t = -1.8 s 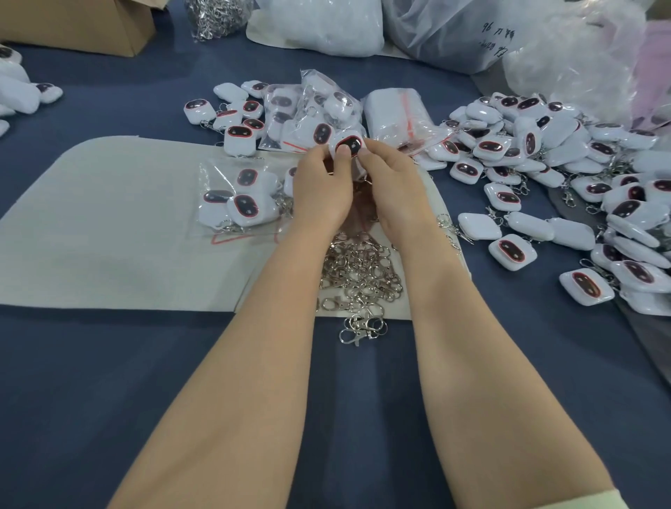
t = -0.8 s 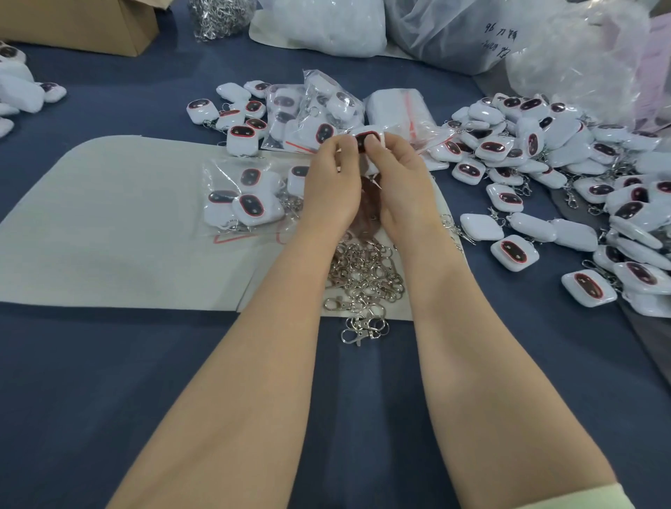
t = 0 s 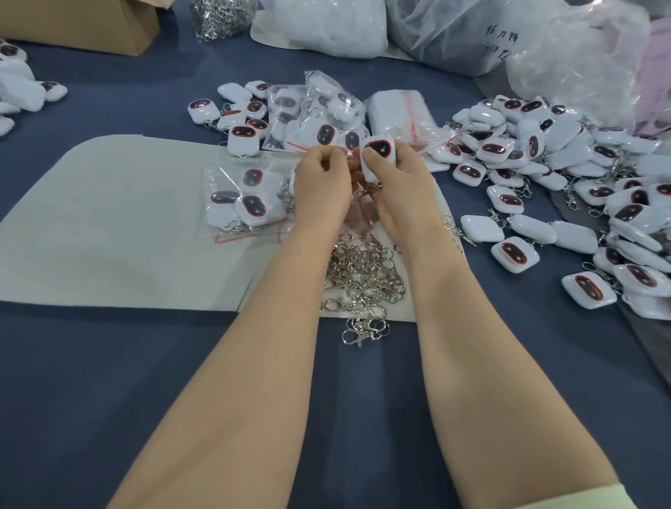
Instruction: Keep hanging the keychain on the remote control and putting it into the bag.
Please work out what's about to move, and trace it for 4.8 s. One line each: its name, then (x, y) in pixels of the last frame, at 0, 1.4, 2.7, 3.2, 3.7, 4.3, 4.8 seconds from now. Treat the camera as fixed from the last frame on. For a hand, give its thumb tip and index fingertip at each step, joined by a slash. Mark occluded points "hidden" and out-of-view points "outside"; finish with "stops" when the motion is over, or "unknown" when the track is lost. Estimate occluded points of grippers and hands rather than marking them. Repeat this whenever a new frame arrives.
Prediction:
clear zip bag of white remotes: (267, 196) (267, 196) (232, 194) (228, 194) (276, 199) (270, 197) (270, 197)
white keychain remote control: (482, 228) (482, 228) (482, 228) (482, 228) (443, 198) (395, 161) (362, 151)
left hand: (336, 155)/(349, 152) (335, 160)/(348, 154) (275, 114)/(287, 113) (264, 110)/(273, 106) (390, 148)/(395, 148) (384, 162)/(394, 172) (348, 154)/(343, 143)
right hand: (360, 155)/(360, 152) (360, 153)/(355, 149) (283, 115)/(310, 128) (311, 137)/(300, 120) (445, 209)/(451, 194) (411, 156)/(405, 122) (366, 154)/(382, 147)

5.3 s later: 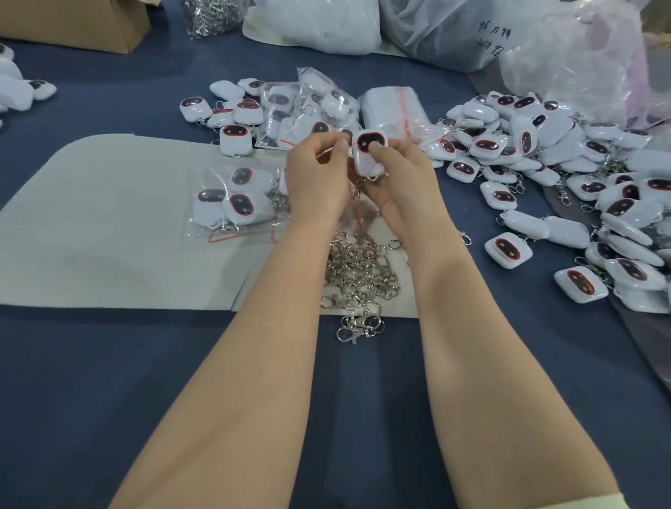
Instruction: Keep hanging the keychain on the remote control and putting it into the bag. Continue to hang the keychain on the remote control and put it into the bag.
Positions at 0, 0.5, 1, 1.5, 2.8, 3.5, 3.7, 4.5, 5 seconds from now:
white keychain remote control: (369, 151) (378, 154) (371, 158) (372, 151) (369, 153) (404, 149) (405, 151) (356, 146) hidden
left hand: (339, 141)/(346, 133) (346, 152)/(359, 144) (341, 157)/(349, 153) (342, 155)/(350, 144) (343, 152)/(347, 151) (354, 197)/(347, 175) (349, 188)/(340, 170) (330, 140)/(331, 144) (314, 102)/(319, 106)
right hand: (367, 151)/(366, 148) (359, 156)/(369, 146) (372, 154)/(356, 149) (361, 163)/(355, 139) (367, 153)/(352, 144) (400, 151)/(396, 141) (401, 151)/(399, 139) (347, 150)/(365, 147) (356, 100)/(331, 148)

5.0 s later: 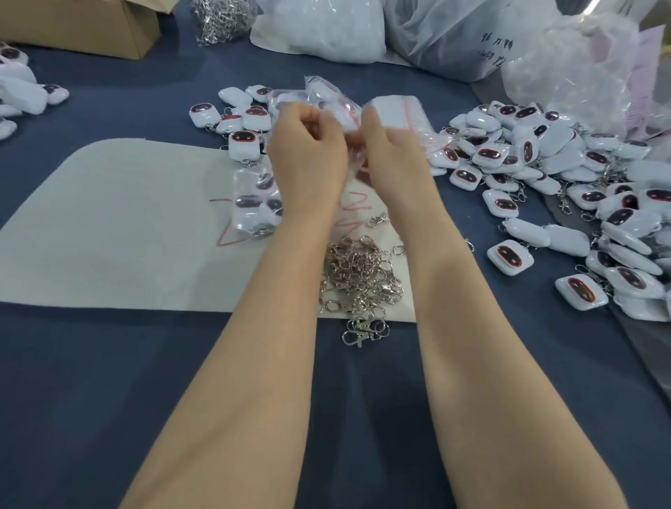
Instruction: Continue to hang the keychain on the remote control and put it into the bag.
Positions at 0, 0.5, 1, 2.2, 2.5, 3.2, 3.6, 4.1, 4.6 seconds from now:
clear zip bag of white remotes: (268, 194) (264, 207) (260, 218) (281, 216) (275, 217) stops
white keychain remote control: (443, 157) (443, 157) (443, 157) (462, 140) (396, 149) (373, 162) (369, 160) (363, 158) (386, 148)

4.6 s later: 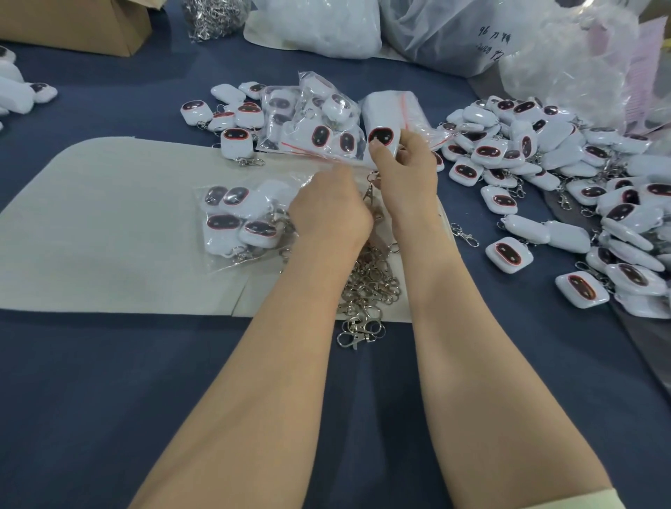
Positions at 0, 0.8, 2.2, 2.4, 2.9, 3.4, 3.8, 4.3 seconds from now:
clear zip bag of white remotes: (267, 215) (263, 215) (263, 210) (265, 208) (332, 103) (343, 158) (264, 199) (271, 199)
white keychain remote control: (382, 144) (361, 150) hidden hidden hidden hidden hidden hidden
left hand: (352, 197)/(340, 179) (345, 180)/(342, 182) (327, 132)/(330, 122) (330, 137)/(332, 129) (292, 65)/(294, 43) (317, 134)/(319, 114) (338, 158)/(345, 151) (356, 181)/(359, 181)
right hand: (373, 143)/(377, 138) (355, 147)/(373, 139) (373, 93)/(334, 144) (356, 133)/(340, 173) (392, 45)/(323, 76) (394, 126)/(361, 158) (376, 169)/(358, 160) (397, 174)/(407, 162)

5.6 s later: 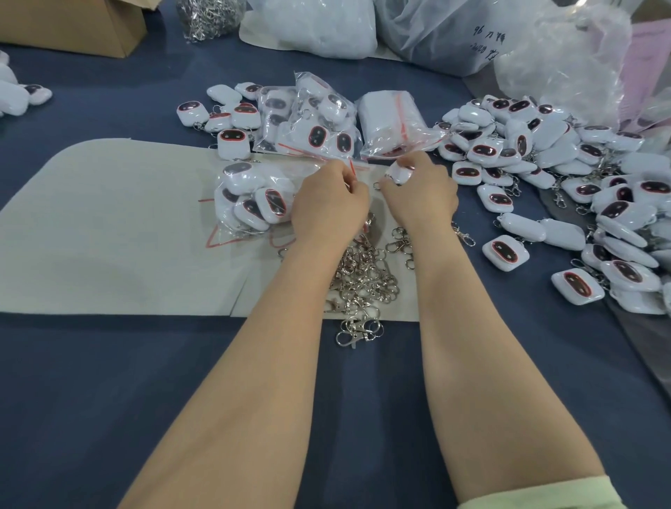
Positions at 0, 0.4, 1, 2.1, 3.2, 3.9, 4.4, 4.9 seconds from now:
white keychain remote control: (401, 171) (389, 164) (362, 158) (360, 158) (383, 160) (357, 149) (371, 149) hidden
left hand: (354, 178)/(356, 182) (354, 173)/(355, 173) (343, 157)/(346, 151) (345, 168)/(346, 154) (352, 191)/(349, 168) (341, 166)/(340, 170) (341, 162)/(332, 145) (338, 131)/(339, 117)
right hand: (386, 175)/(403, 158) (387, 170)/(401, 149) (353, 159)/(345, 163) (359, 153)/(344, 154) (384, 163)/(389, 137) (349, 148)/(372, 139) (361, 147)/(380, 133) (349, 133)/(334, 171)

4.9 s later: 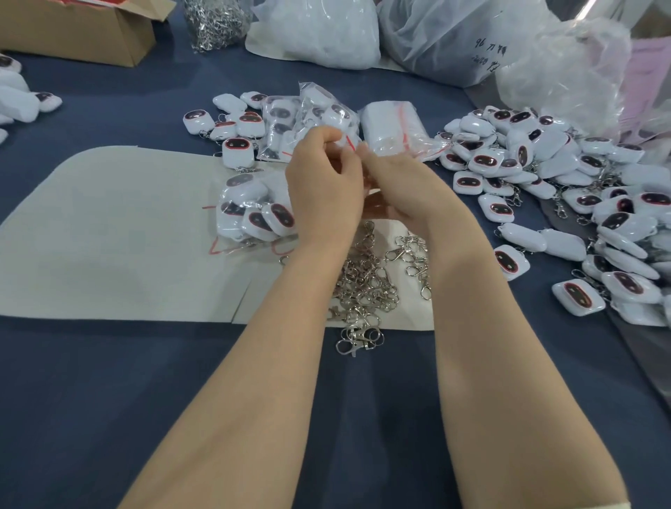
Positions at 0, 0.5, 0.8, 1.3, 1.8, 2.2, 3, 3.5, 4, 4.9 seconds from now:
clear zip bag of white remotes: (268, 206) (272, 207) (291, 204) (290, 204) (299, 205) (303, 204) (338, 199) (323, 204) (311, 206) (317, 207)
left hand: (341, 141)/(342, 127) (353, 156)/(336, 159) (359, 139)/(342, 146) (366, 144)/(347, 145) (373, 160)/(348, 149) (350, 152)/(320, 148) (353, 187)/(312, 175) (371, 186)/(328, 163) (374, 189)/(345, 182) (401, 212)/(383, 170)
right hand: (351, 143)/(336, 180) (364, 184)/(363, 201) (370, 187)/(369, 197) (376, 177)/(380, 195) (377, 170)/(383, 192) (378, 182)/(379, 185) (401, 177)/(414, 184) (392, 180)/(385, 193) (387, 182)/(380, 196) (395, 150)/(389, 189)

